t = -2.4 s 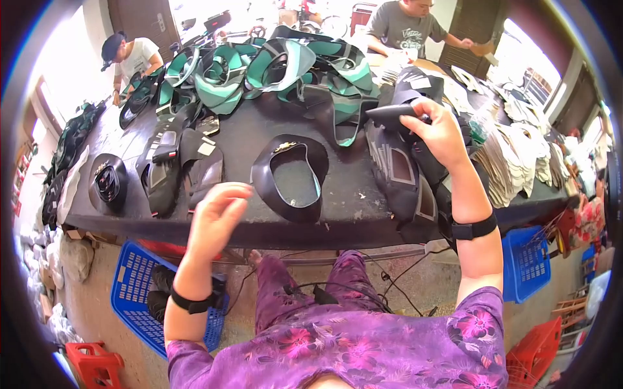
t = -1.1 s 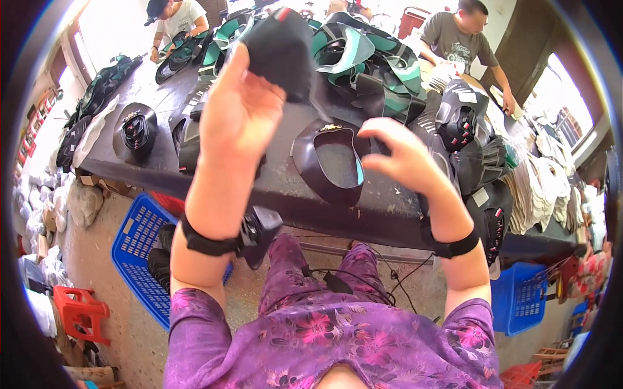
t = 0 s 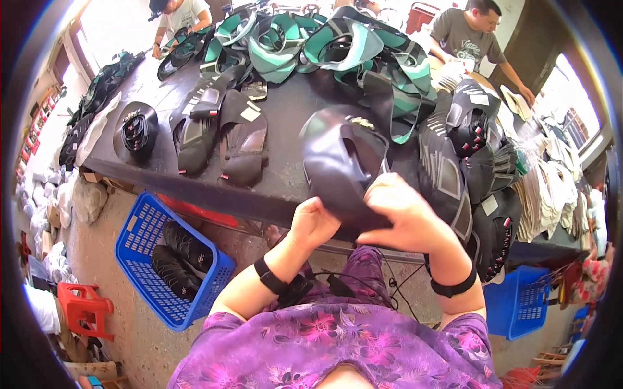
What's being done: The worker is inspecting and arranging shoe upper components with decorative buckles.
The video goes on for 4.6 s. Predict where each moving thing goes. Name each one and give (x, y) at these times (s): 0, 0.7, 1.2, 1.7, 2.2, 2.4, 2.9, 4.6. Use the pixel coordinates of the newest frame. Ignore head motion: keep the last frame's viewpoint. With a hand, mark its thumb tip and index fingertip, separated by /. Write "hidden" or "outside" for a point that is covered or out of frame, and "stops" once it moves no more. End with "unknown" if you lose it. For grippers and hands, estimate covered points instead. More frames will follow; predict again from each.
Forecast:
black shoe upper with gold buckle: (343, 165) (335, 192) (342, 186) (338, 185) (330, 181) stops
left hand: (317, 202)/(335, 182) (298, 212)/(321, 207) (333, 259)/(339, 216) (322, 251)/(320, 231) (308, 241)/(307, 221) (307, 236)/(306, 214) (306, 227)/(304, 209) (314, 237)/(304, 222)
right hand: (362, 238)/(367, 211) (337, 266)/(339, 235) (341, 260)/(343, 241) (336, 249)/(330, 214) (325, 236)/(322, 218) (322, 229)/(321, 212) (320, 223)/(319, 208) (320, 227)/(323, 214)

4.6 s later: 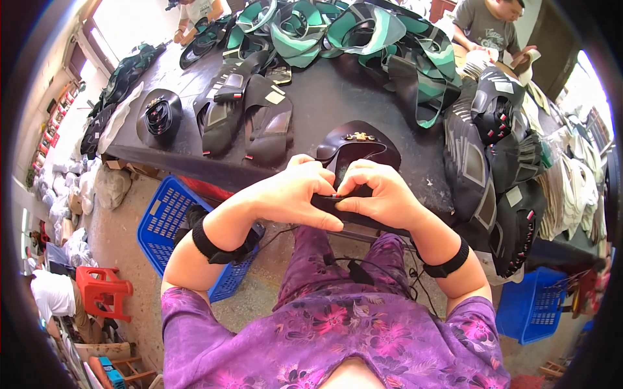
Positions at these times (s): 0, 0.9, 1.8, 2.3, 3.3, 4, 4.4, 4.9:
black shoe upper with gold buckle: (356, 160) (348, 169) (363, 197) (363, 200) (369, 204) (369, 203) (365, 201) (366, 195)
left hand: (334, 219)/(324, 203) (304, 204)/(315, 191) (311, 235)/(292, 226) (313, 224)/(292, 226) (318, 252)/(301, 249) (315, 241)/(318, 234) (326, 233)/(333, 219) (323, 245)/(333, 230)
right hand: (340, 209)/(344, 195) (393, 174)/(391, 157) (388, 184)/(371, 171) (398, 208)/(385, 198) (412, 208)/(389, 195) (408, 203)/(388, 191) (408, 203)/(382, 187) (400, 203)/(387, 187)

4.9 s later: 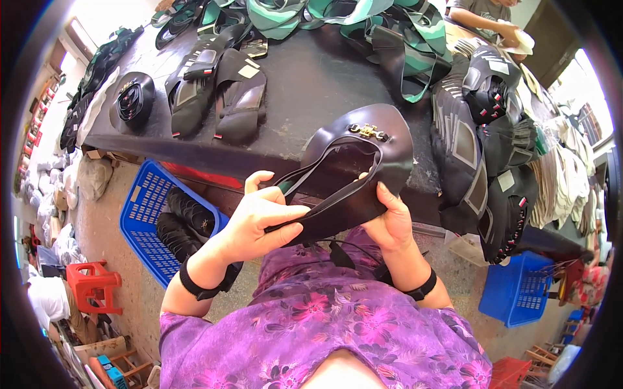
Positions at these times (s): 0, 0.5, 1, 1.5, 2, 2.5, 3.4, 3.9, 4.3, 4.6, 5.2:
black shoe upper with gold buckle: (346, 175) (332, 134) (323, 148) (335, 153) (347, 155) (361, 165) (360, 152) (350, 152) (349, 151) (349, 149) (358, 145)
left hand: (298, 230)/(308, 214) (313, 243)/(325, 223) (328, 232)/(343, 207) (327, 202)/(334, 178) (352, 195)/(351, 180) (346, 199)/(351, 175) (321, 171)/(339, 168) (321, 151)/(336, 140) (313, 146)/(330, 137) (290, 134)/(332, 131) (312, 156)/(351, 134)
right hand: (383, 183)/(369, 166) (379, 127)/(372, 114) (359, 128)/(379, 100) (359, 225)/(367, 207) (388, 209)/(398, 197) (398, 218)/(408, 207) (367, 206)/(372, 189) (357, 212)/(361, 198) (356, 211)/(360, 197) (361, 207)/(362, 193) (367, 199)/(365, 183)

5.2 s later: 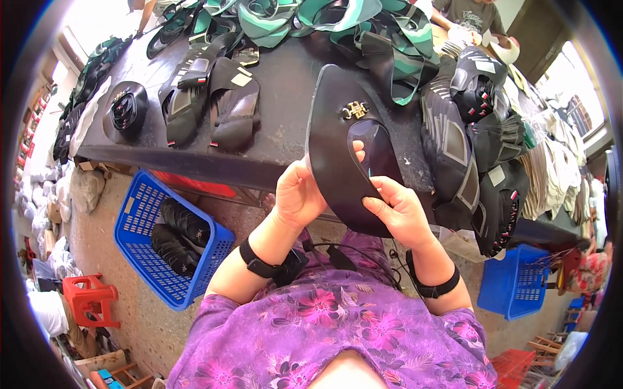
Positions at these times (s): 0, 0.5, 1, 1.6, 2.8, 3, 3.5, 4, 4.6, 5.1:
black shoe upper with gold buckle: (352, 148) (344, 151) (343, 155) (337, 158) (340, 152) (335, 153) (354, 163) (340, 84) (322, 126) (330, 142)
black heel piece with red and white stripe: hidden hidden hidden hidden (329, 240) (323, 249) (315, 239) (314, 7) (306, 75) (319, 87)
left hand: (308, 160)/(345, 137) (294, 137)/(339, 133) (317, 153)/(343, 159) (285, 135)/(324, 136) (296, 145)/(311, 117) (291, 138)/(302, 112) (308, 153)/(327, 126) (291, 118)/(314, 100) (296, 182)/(314, 143) (340, 198)/(360, 177)
right hand: (363, 199)/(360, 184) (361, 212)/(358, 191) (359, 217)/(356, 195) (357, 211)/(358, 192) (384, 150)/(360, 131) (382, 146)/(356, 140) (401, 173)/(367, 145) (387, 134)/(362, 108) (342, 180)/(323, 161) (360, 212)/(348, 207)

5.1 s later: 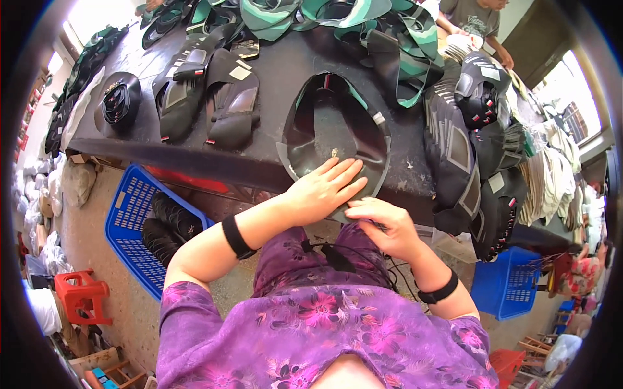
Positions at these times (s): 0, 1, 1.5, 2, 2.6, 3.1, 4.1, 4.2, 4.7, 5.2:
black shoe upper with gold buckle: (335, 141) (345, 153) (339, 172) (318, 174) (274, 145) (329, 108) (311, 115) (313, 115) (304, 122) (314, 122)
black heel piece with red and white stripe: (326, 84) (383, 115) (367, 134) (360, 152) (359, 148) (358, 146) (357, 145) (356, 145) (343, 157) (344, 157)
left hand: (342, 199)/(363, 178) (296, 194)/(338, 188) (311, 210)/(349, 197) (274, 207)/(295, 195) (322, 197)/(323, 155) (316, 168)/(336, 146) (336, 165)/(326, 161) (336, 161)/(326, 158) (339, 167)/(330, 148) (342, 175)/(338, 147)
right hand: (363, 215)/(352, 210) (368, 159)/(376, 129) (383, 197)/(370, 175) (356, 182)/(342, 160) (328, 170)/(329, 154) (366, 159)/(375, 159) (357, 169)/(366, 163) (356, 168)/(364, 162) (349, 152)/(352, 153) (357, 154)/(352, 149)

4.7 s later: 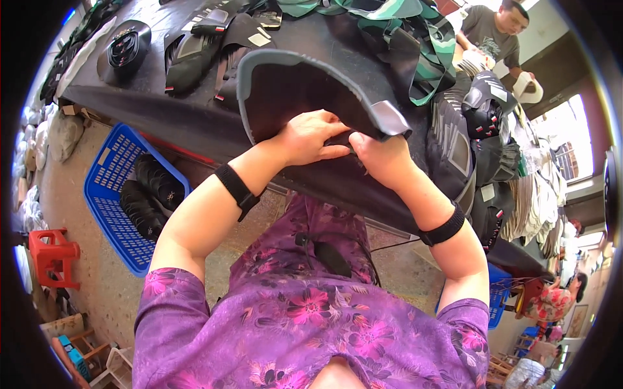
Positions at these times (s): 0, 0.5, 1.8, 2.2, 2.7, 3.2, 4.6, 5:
black shoe upper with gold buckle: (316, 99) (326, 100) (345, 91) (343, 100) (349, 89) (346, 99) (386, 95) (413, 123)
black heel piece with red and white stripe: (349, 140) (349, 140) (369, 138) (363, 142) (374, 135) (369, 141) (360, 141) (361, 148)
left hand: (343, 149)/(335, 130) (344, 158)/(344, 130) (330, 155)/(362, 140) (327, 154)/(360, 136) (351, 156)/(359, 144) (361, 149)/(359, 146) (330, 147)/(325, 145) (330, 153)/(329, 147)
right hand: (356, 137)/(358, 138) (363, 140)/(359, 134) (391, 157)/(378, 140) (379, 154)/(376, 136) (381, 154)/(379, 150) (375, 136)/(375, 133) (376, 166)/(373, 147) (377, 188)/(375, 165)

